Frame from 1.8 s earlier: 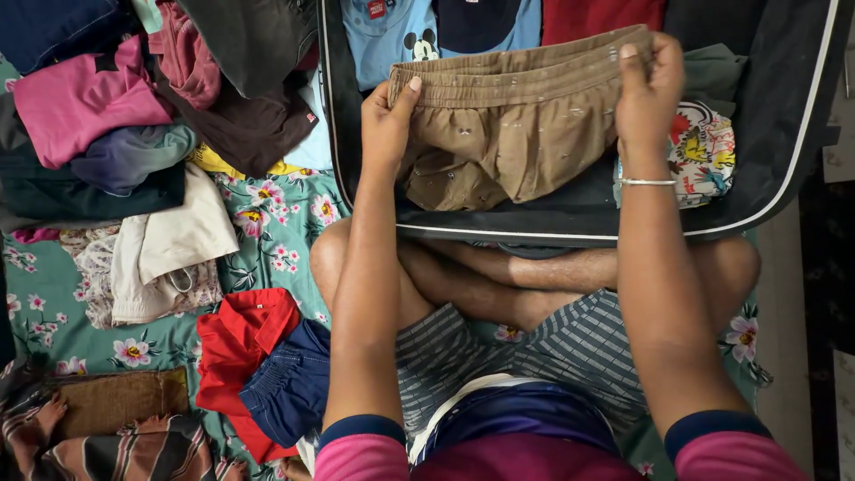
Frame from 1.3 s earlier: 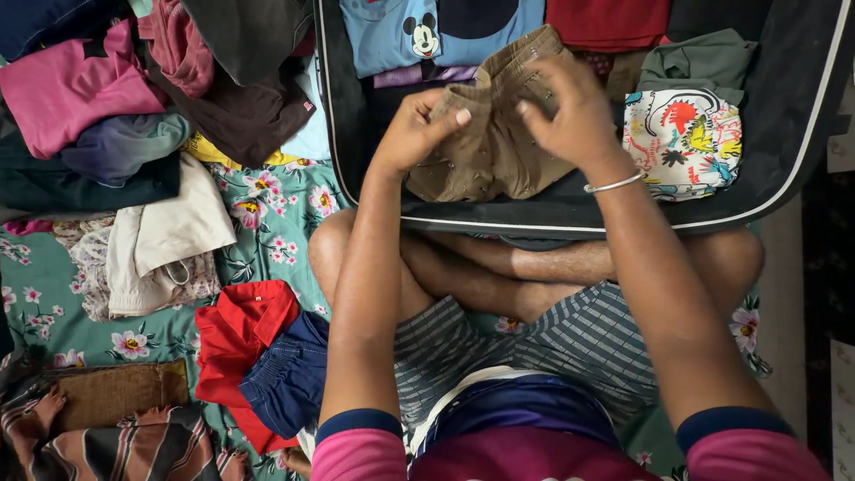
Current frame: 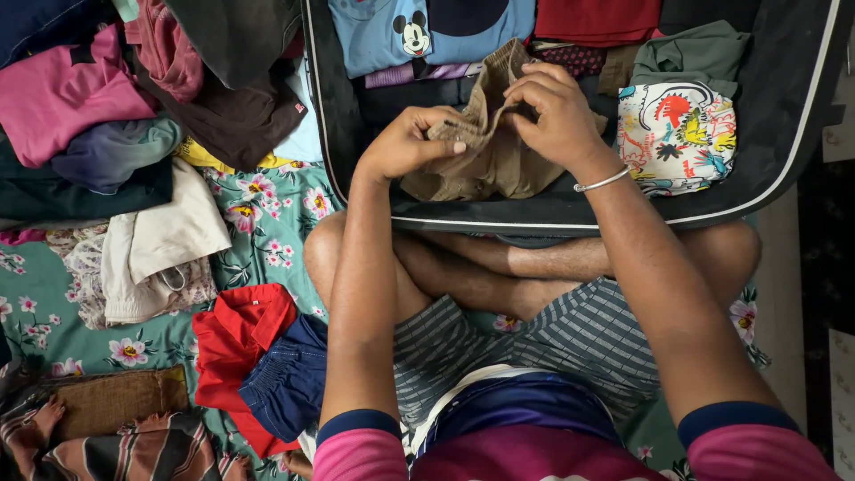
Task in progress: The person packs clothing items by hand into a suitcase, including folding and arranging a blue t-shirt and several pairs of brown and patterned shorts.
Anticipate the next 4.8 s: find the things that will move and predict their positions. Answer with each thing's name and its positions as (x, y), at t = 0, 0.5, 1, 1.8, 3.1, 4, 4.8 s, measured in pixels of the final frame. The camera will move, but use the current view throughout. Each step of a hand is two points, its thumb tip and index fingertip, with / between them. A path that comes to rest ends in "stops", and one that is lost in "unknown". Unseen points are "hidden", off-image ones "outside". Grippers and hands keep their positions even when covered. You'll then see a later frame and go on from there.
tan patterned shorts: (497, 140) (497, 146) (481, 142) (485, 140) (485, 134) (501, 123) (490, 98)
left hand: (462, 151)/(472, 135) (445, 170)/(464, 170) (434, 120)/(445, 111) (454, 101)/(437, 78) (443, 87)/(425, 83) (439, 97)/(422, 88) (494, 145)/(486, 124)
right hand: (513, 118)/(514, 105) (504, 153)/(512, 130) (502, 127)/(529, 113) (509, 105)/(536, 95) (540, 88)/(543, 83) (556, 55)/(567, 46) (580, 28)/(577, 25)

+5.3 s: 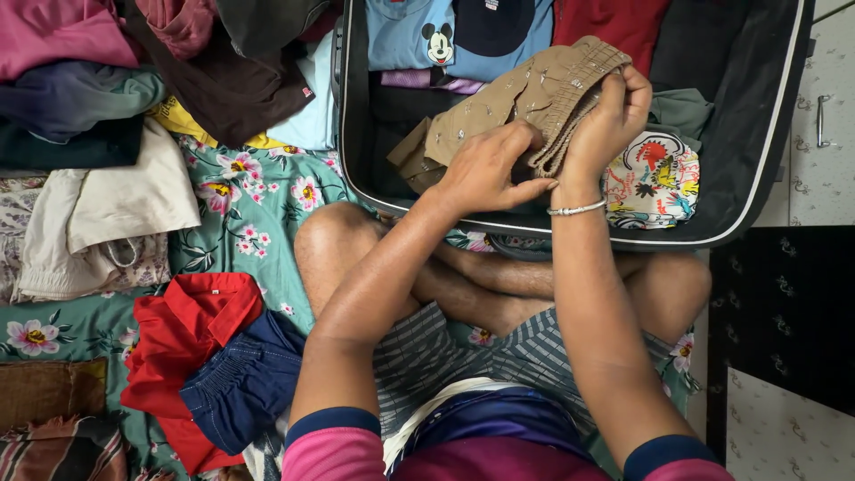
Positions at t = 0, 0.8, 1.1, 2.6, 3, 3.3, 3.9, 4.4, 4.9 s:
tan patterned shorts: (524, 114) (588, 136) (615, 156) (554, 86) (555, 89) (565, 102) (512, 132) stops
left hand: (546, 181)/(534, 142) (572, 35)/(577, 11) (560, 81)/(581, 37) outside outside (355, 15)/(331, 2) (394, 104)/(364, 73) (432, 135)/(413, 105) (418, 95)/(400, 83)
right hand: (618, 76)/(619, 70) (663, 164)/(748, 68) (669, 128)/(708, 87) (571, 200)/(572, 146) (683, 139)/(690, 101) (738, 101)/(748, 75) (621, 112)/(636, 106) (610, 113)/(621, 109) (612, 119)/(613, 109)

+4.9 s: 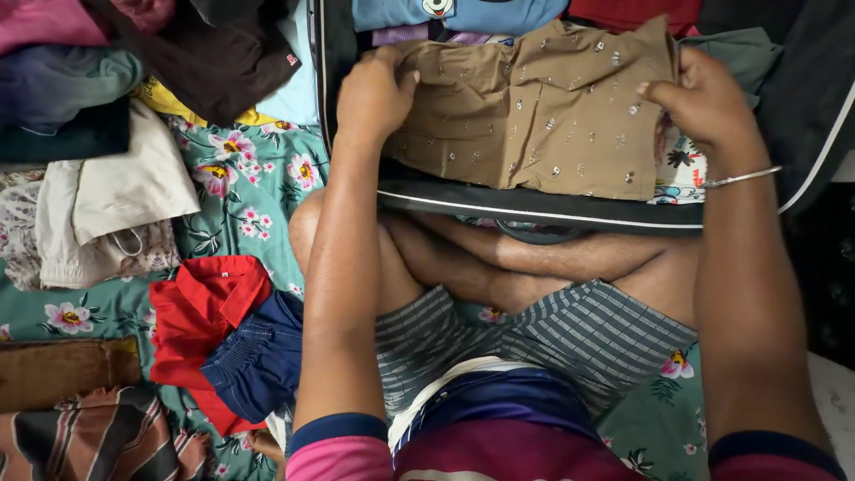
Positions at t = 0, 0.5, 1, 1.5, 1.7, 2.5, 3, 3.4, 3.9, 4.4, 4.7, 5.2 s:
tan patterned shorts: (524, 112) (438, 107) (445, 106) (453, 99) (457, 98) (484, 102) (518, 111) (515, 114) (516, 120) (521, 115) stops
left hand: (415, 74)/(395, 60) (380, 18)/(358, 12) (405, 48)/(389, 54) (442, 103)/(420, 78) (442, 102)/(421, 79) (441, 93)/(423, 79) (447, 101)/(430, 85) (450, 107)/(432, 87) (450, 110)/(432, 88) (455, 106)/(441, 85) (513, 120)/(508, 89) (496, 173)/(518, 128)
right hand: (638, 89)/(640, 75) (434, 78)/(441, 57) (478, 71)/(487, 71) (479, 118)/(523, 74) (480, 117)/(512, 97) (528, 103)/(538, 103) (535, 122)/(551, 74) (502, 148)/(497, 87) (535, 107)/(543, 73) (561, 113)/(590, 89) (560, 112)/(589, 87) (559, 112)/(594, 93)

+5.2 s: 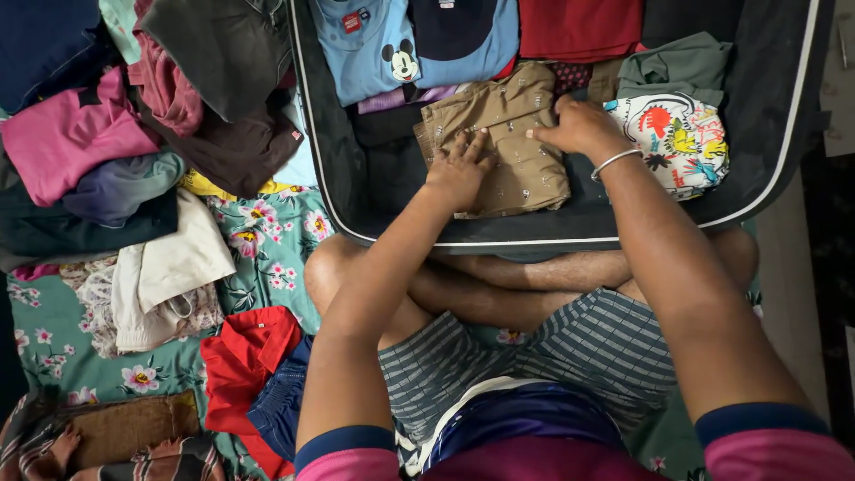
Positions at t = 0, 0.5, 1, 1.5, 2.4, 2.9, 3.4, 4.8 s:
tan patterned shorts: (497, 142) (494, 154) (492, 145) (496, 142) (496, 142) (500, 140) (485, 145) (455, 148)
left hand: (481, 199)/(495, 155) (447, 146)/(419, 123) (446, 143)/(411, 120) (445, 143)/(418, 126) (449, 142)/(420, 133) (462, 146)/(445, 123) (449, 141)/(431, 129) (419, 105)/(416, 114)
right hand: (530, 136)/(564, 113) (527, 142)/(559, 131) (528, 135)/(560, 134) (526, 124)/(558, 104) (534, 132)/(567, 114) (528, 135)/(554, 118) (500, 148)/(498, 127) (464, 233)/(454, 214)

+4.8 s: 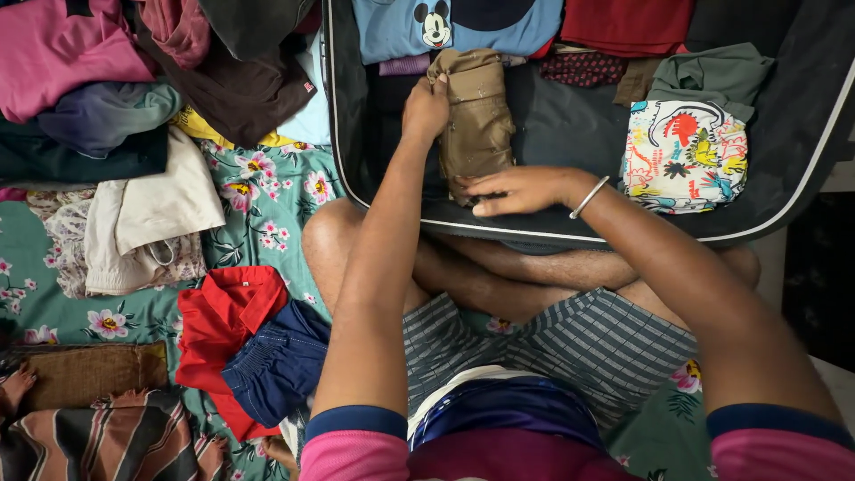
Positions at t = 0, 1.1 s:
tan patterned shorts: (476, 126) (459, 91)
left hand: (443, 75)/(436, 85) (436, 51)/(426, 37)
right hand: (478, 213)/(466, 194) (516, 135)/(524, 123)

